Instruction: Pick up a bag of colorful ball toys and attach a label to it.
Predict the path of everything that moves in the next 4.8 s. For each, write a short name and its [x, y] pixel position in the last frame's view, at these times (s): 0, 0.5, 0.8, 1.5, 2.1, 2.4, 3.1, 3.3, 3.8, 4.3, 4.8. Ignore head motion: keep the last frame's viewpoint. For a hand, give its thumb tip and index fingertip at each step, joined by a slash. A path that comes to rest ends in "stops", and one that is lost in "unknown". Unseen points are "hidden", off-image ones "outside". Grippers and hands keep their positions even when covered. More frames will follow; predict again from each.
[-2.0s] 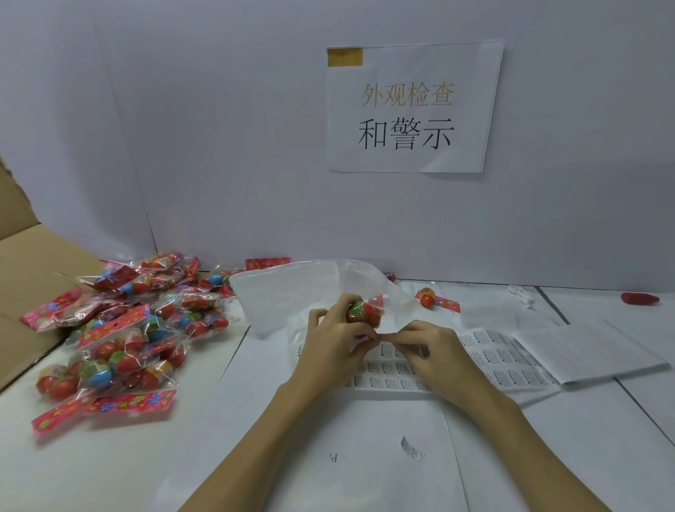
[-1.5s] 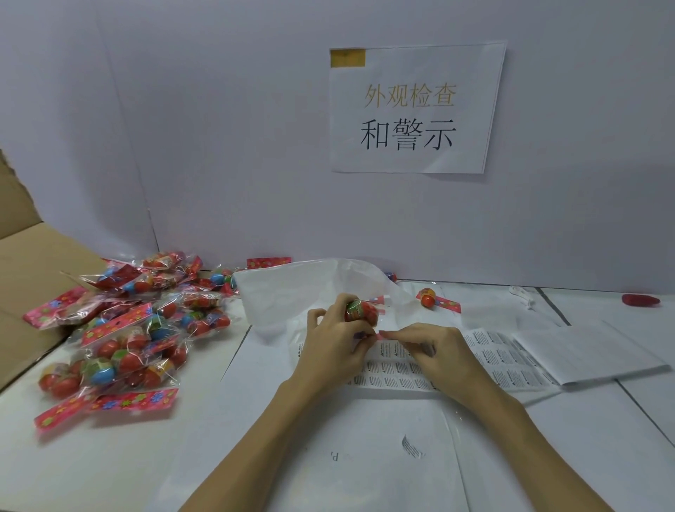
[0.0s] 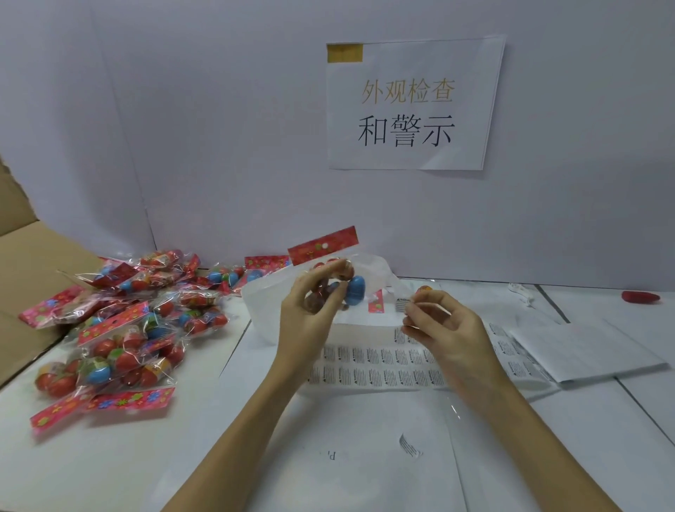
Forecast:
clear bag of colorful ball toys with red header: [335, 280] [364, 295] [364, 293] [364, 296] [367, 297] [363, 316] [390, 321] [401, 327] [380, 299] [399, 287] [374, 289]
small white printed label: [402, 305] [384, 313] [385, 316] [389, 316] [387, 318] [386, 319] [378, 346] [392, 360] [389, 320] hidden hidden
left hand: [345, 286]/[345, 261] [367, 306]/[366, 276] [369, 313]/[365, 271] [385, 314]/[368, 272] [390, 312]/[370, 269] [345, 282]/[330, 266] [384, 317]/[386, 295] [381, 306]/[394, 303] [358, 293]/[365, 295] [370, 296]/[364, 285] [367, 289]/[385, 289]
right hand: [410, 308]/[410, 301] [392, 313]/[408, 284] [393, 317]/[409, 283] [400, 314]/[407, 298] [394, 312]/[387, 315] [403, 309]/[389, 317] [421, 293]/[412, 284] [419, 297]/[411, 299] [410, 306]/[413, 298] [408, 312]/[399, 302] [396, 328]/[382, 293]

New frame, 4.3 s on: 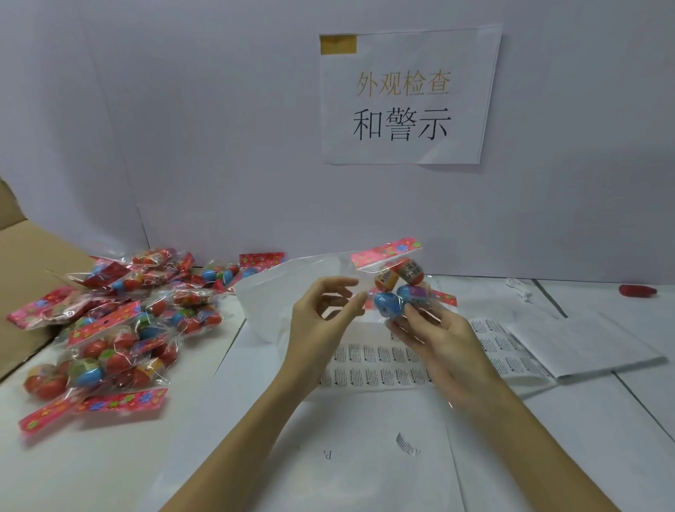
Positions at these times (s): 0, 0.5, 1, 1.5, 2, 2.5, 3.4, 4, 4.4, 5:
clear bag of colorful ball toys with red header: [395, 283] [369, 286] [425, 289] hidden hidden hidden hidden hidden hidden hidden
clear bag of colorful ball toys with red header: [188, 297] [188, 297] [188, 297] [188, 297] [203, 271] [219, 245] [390, 327] [382, 296] [392, 317] [389, 315]
left hand: [365, 293]/[359, 282] [363, 285]/[381, 286] [365, 299]/[361, 292] [355, 299]/[360, 302] [224, 282]/[211, 272] [232, 248]/[223, 239] [362, 293]/[373, 300] [345, 273]/[353, 261] [375, 304]/[377, 285] [364, 296]/[364, 294]
right hand: [405, 309]/[395, 298] [393, 325]/[377, 290] [442, 290]/[431, 293] [537, 265]/[495, 252] [385, 320]/[361, 335] [383, 325]/[364, 334] [407, 305]/[397, 299] [409, 310]/[406, 303] [416, 296]/[407, 291] [411, 299]/[406, 312]

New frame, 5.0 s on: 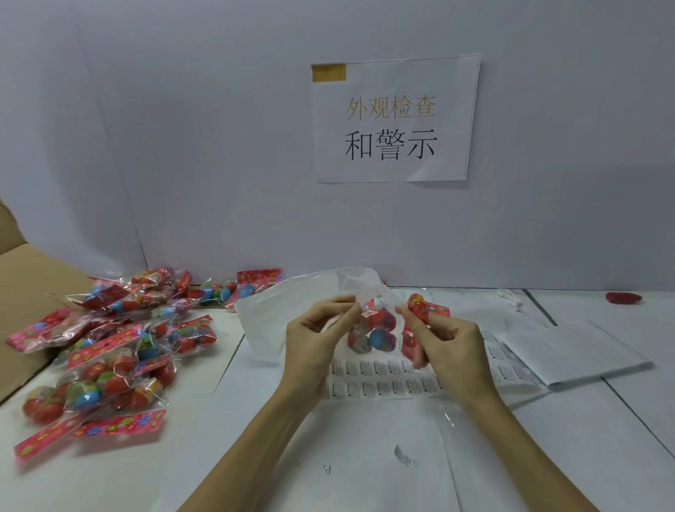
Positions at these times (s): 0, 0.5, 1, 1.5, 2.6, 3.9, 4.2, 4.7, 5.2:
clear bag of colorful ball toys with red header: [382, 328] [383, 304] [387, 311] [391, 329] [395, 304] outside hidden hidden hidden
clear bag of colorful ball toys with red header: [189, 337] [189, 337] [189, 337] [189, 337] [189, 337] [189, 337] [189, 337] [189, 337] [206, 298]
left hand: [359, 310]/[359, 308] [369, 309]/[346, 277] [374, 324]/[350, 282] [360, 305]/[363, 306] [380, 328]/[363, 300] [338, 306]/[355, 304] [439, 327]/[435, 311] [226, 304]/[222, 279] [220, 305]/[218, 291]
right hand: [404, 312]/[400, 325] [422, 299]/[404, 282] [416, 312]/[410, 294] [408, 314]/[417, 297] [399, 319]/[403, 311] [649, 278]/[622, 252] [556, 278]/[526, 259] [387, 336]/[369, 349] [390, 338]/[369, 349]

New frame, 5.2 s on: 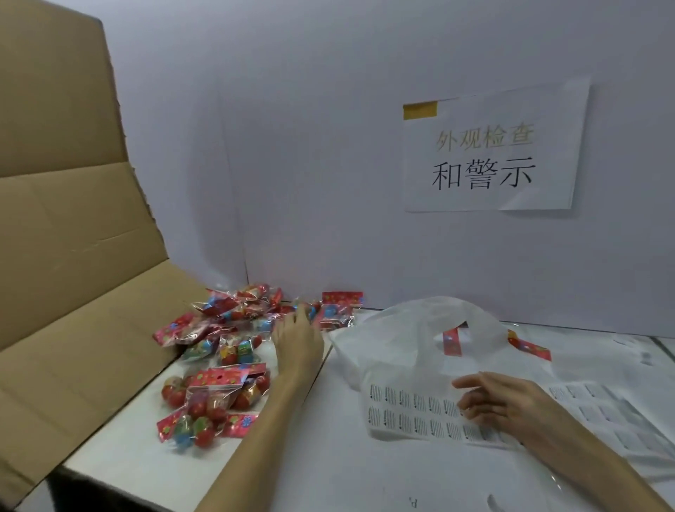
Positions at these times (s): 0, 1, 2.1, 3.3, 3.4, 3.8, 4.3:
clear bag of colorful ball toys with red header: [298, 315] [491, 368] [476, 377] [476, 361] [474, 361] [464, 377] [462, 373]
left hand: [310, 323]/[308, 309] [456, 347]/[445, 323] [464, 352]/[463, 338] [483, 368]/[473, 334] [467, 351]/[447, 317] [434, 334]/[435, 337] [428, 335]/[431, 336]
right hand: [481, 375]/[456, 384] [498, 360]/[478, 349] [502, 350]/[490, 335] [500, 356]/[503, 329] [502, 354]/[491, 336] [500, 351]/[478, 349] [504, 348]/[482, 348]

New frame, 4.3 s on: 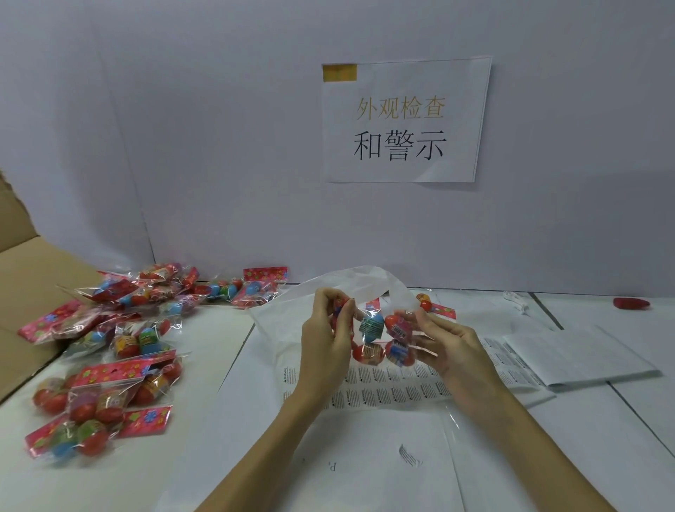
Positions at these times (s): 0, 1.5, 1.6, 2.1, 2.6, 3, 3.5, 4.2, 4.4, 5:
clear bag of colorful ball toys with red header: [378, 338] [386, 319] [379, 323] [377, 321] [396, 343] [406, 336] [399, 315] [365, 301] [359, 294] [381, 316]
left hand: [348, 305]/[350, 305] [389, 331]/[385, 291] [378, 309]/[358, 273] [351, 297]/[348, 287] [389, 354]/[380, 333] [383, 327]/[386, 326] [380, 323]/[378, 310] [350, 316]/[341, 295] [350, 313]/[346, 278] [376, 349]/[374, 342]
right hand: [416, 311]/[397, 313] [407, 324]/[408, 301] [398, 334]/[398, 312] [413, 320]/[395, 320] [407, 322]/[400, 305] [421, 317]/[414, 311] [402, 331]/[398, 320] [411, 348]/[399, 320] [393, 359]/[382, 337] [392, 355]/[387, 347]

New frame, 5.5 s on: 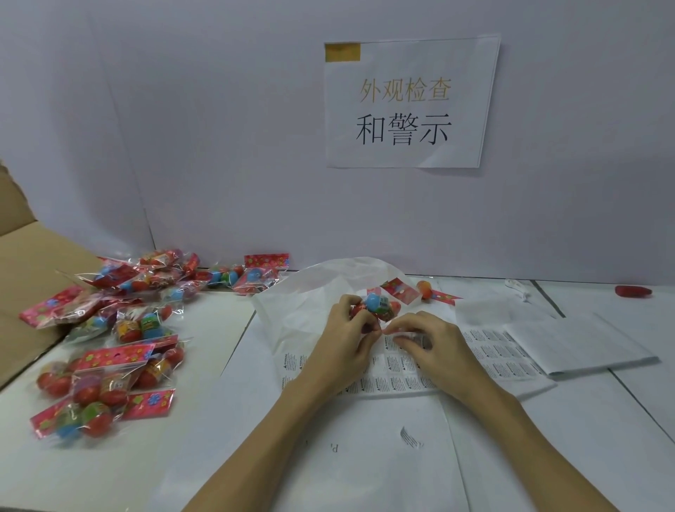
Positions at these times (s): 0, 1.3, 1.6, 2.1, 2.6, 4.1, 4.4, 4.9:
clear bag of colorful ball toys with red header: [382, 303] [382, 303] [381, 303] [381, 303] [362, 282] stops
small white printed label: hidden hidden hidden hidden [407, 307] [377, 301] stops
left hand: [376, 329]/[372, 326] [375, 329]/[371, 326] [375, 328]/[371, 325] [374, 328]/[371, 324] [365, 310]/[369, 302] [374, 299]/[360, 276] stops
right hand: [395, 340]/[386, 333] [401, 344]/[386, 339] [402, 346]/[388, 342] [388, 345]/[386, 341] [415, 309]/[414, 303] [383, 300]/[385, 294] [378, 295]/[403, 275] [382, 295]/[373, 292]

